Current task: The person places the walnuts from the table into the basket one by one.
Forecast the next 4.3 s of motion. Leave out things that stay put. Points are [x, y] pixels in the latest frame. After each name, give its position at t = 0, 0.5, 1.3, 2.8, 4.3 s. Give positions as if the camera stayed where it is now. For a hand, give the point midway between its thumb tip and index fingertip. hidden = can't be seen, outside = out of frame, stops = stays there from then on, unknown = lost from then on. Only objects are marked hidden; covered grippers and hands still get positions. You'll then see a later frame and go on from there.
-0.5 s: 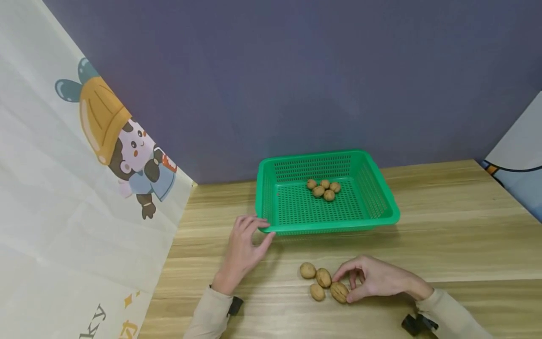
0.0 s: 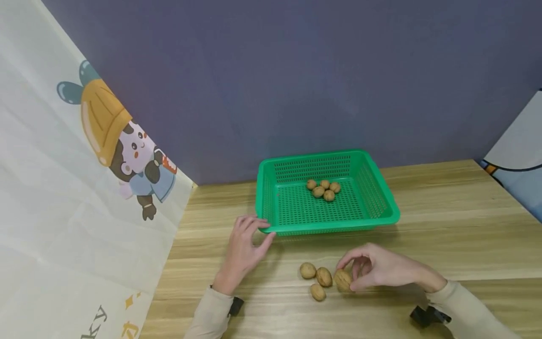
large oval walnut: [343, 280] [344, 222] [312, 167] [302, 200] [302, 200]
right hand: [349, 281] [350, 222] [315, 165] [306, 180] [329, 276]

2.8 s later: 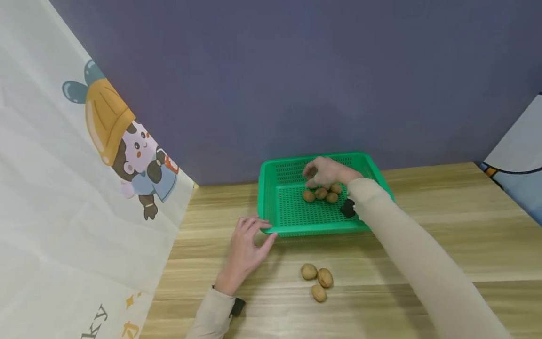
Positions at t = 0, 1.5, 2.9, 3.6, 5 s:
brown walnut: [325, 278] [325, 278] [332, 267] [334, 217] [309, 183]
right hand: [307, 181] [330, 277] [335, 270] [338, 218] [312, 181]

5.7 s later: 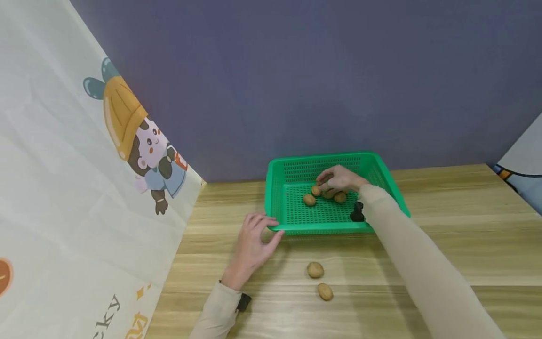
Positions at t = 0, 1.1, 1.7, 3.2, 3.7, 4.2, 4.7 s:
small pale walnut: [325, 292] [325, 292] [322, 293] [337, 249] [321, 172] [321, 170] [325, 175]
right hand: [321, 184] [329, 255] [326, 290] [341, 253] [325, 174] [323, 168] [327, 174]

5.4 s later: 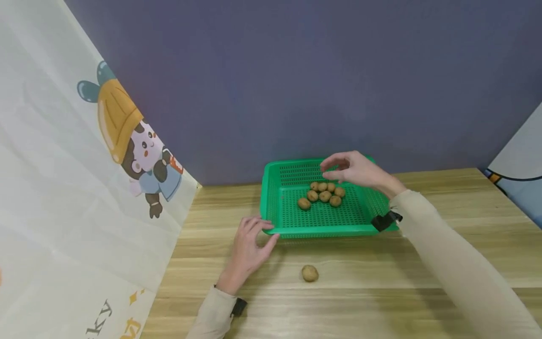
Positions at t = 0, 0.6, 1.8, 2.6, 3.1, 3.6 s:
round walnut: [310, 273] [310, 273] [310, 274] [321, 224] [311, 180] [312, 180]
right hand: [325, 173] [321, 265] [312, 277] [325, 227] [313, 179] [314, 179]

